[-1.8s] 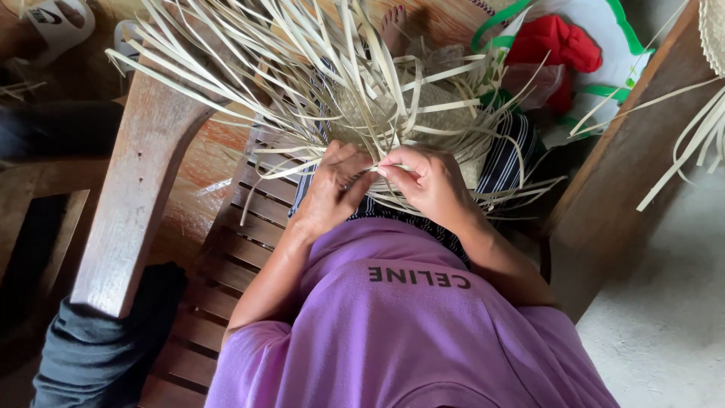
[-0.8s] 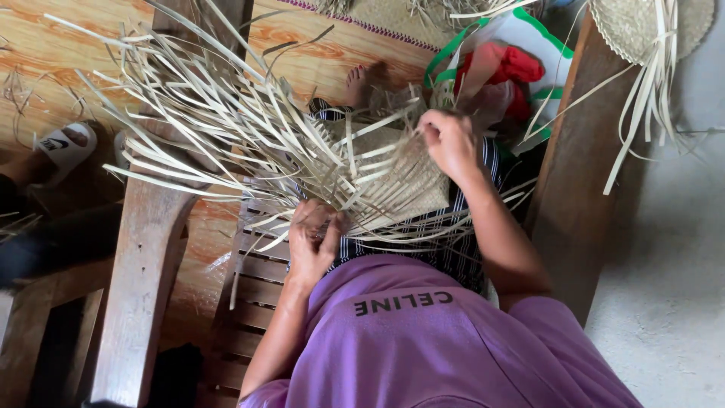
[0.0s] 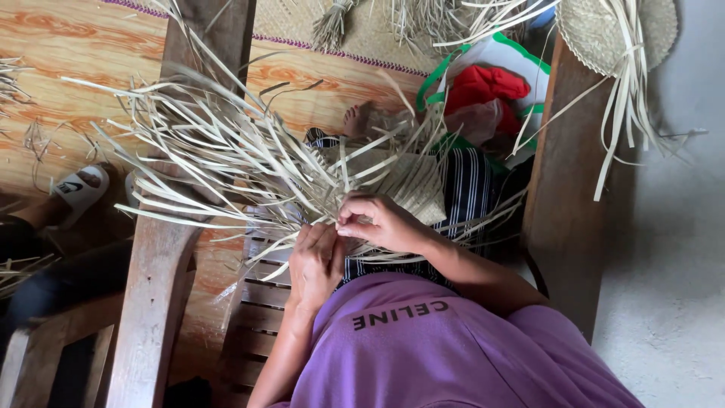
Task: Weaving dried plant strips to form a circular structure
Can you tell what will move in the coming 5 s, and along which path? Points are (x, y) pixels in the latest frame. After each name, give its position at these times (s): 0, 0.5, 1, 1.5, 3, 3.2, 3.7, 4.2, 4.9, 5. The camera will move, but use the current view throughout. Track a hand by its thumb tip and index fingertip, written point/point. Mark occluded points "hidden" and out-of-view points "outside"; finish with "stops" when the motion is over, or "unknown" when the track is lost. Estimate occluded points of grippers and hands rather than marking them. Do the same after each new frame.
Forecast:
partly woven straw piece with loose strips: (365, 187) (366, 188) (367, 187) (369, 185) (366, 184) (365, 183) (366, 188) (346, 196) (342, 194) (340, 194)
left hand: (339, 235)/(339, 243) (338, 231)/(341, 239) (342, 228)/(341, 229) (344, 228)/(342, 226) (349, 232)/(350, 233) (346, 231)/(345, 231) (342, 233)/(343, 234) (341, 234)/(338, 236) (343, 234)/(335, 240) (343, 234)/(338, 241)
right hand: (338, 232)/(339, 229) (351, 240)/(350, 242) (352, 237)/(355, 229) (358, 222)/(361, 224) (349, 223)/(348, 212) (349, 233)/(356, 220) (348, 264)/(357, 256) (355, 242)/(352, 240) (353, 232)/(349, 238) (347, 228)/(342, 233)

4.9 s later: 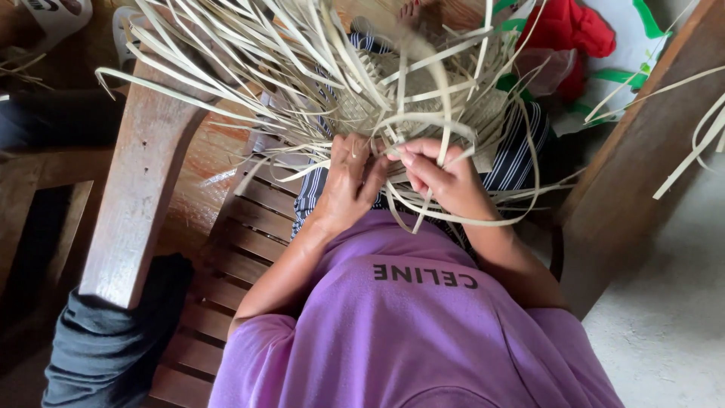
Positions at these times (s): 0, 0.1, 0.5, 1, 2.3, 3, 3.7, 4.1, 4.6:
partly woven straw piece with loose strips: (402, 111) (402, 111) (400, 111) (396, 115) (402, 123) (394, 123) (402, 129) (407, 133) (429, 118)
left hand: (389, 159)/(377, 163) (388, 160)/(379, 166) (389, 157)/(380, 169) (386, 167)/(385, 165) (394, 157)/(385, 163) (395, 152)/(387, 152) (398, 140)/(393, 161) (400, 128)/(389, 147) (442, 118)/(427, 135)
right hand: (402, 161)/(394, 166) (400, 154)/(391, 159) (397, 142)/(390, 145) (378, 139)/(384, 142) (400, 145)/(388, 141) (386, 138)/(391, 146) (364, 173)/(390, 159) (606, 140)/(604, 72) (534, 199)/(529, 182)

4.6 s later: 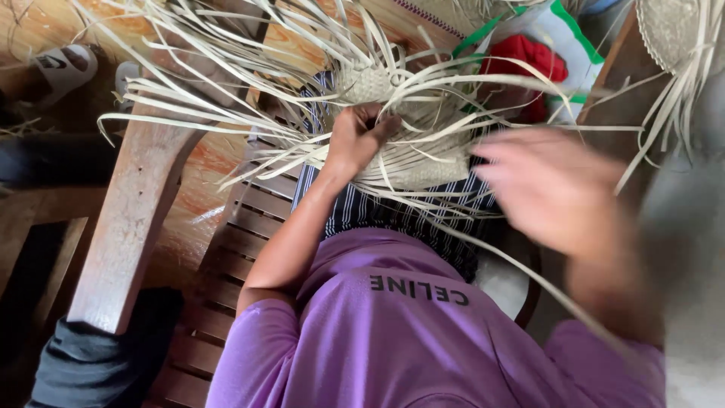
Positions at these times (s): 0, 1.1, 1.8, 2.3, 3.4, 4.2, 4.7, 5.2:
partly woven straw piece with loose strips: (394, 122) (396, 125) (395, 126) (387, 130) (380, 136) (374, 142) (371, 140) (379, 134)
left hand: (406, 122)/(395, 138) (391, 125)/(386, 134) (400, 128)/(392, 136) (384, 139)/(362, 170) (376, 152)/(373, 128) (236, 57)/(238, 49) (165, 153)/(148, 182) (355, 138)/(339, 136)
right hand: (484, 174)/(477, 159) (619, 202)/(656, 123) (430, 146)/(426, 144) (406, 140)/(404, 133) (379, 127)/(371, 120) (371, 137)/(375, 140) (359, 141)/(353, 129) (375, 142)/(359, 141)

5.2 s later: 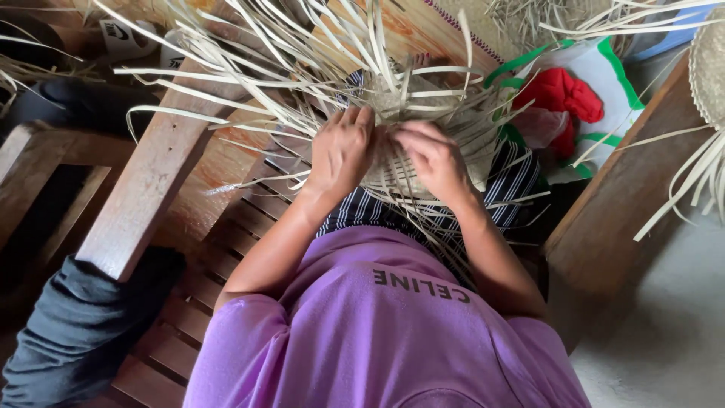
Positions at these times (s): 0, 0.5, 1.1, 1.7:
left hand: (385, 134)/(370, 129) (387, 136)/(384, 137) (338, 157)/(337, 155) (387, 148)/(388, 147)
right hand: (405, 141)/(390, 137) (414, 136)/(409, 133) (407, 132)/(398, 133) (395, 143)/(399, 135)

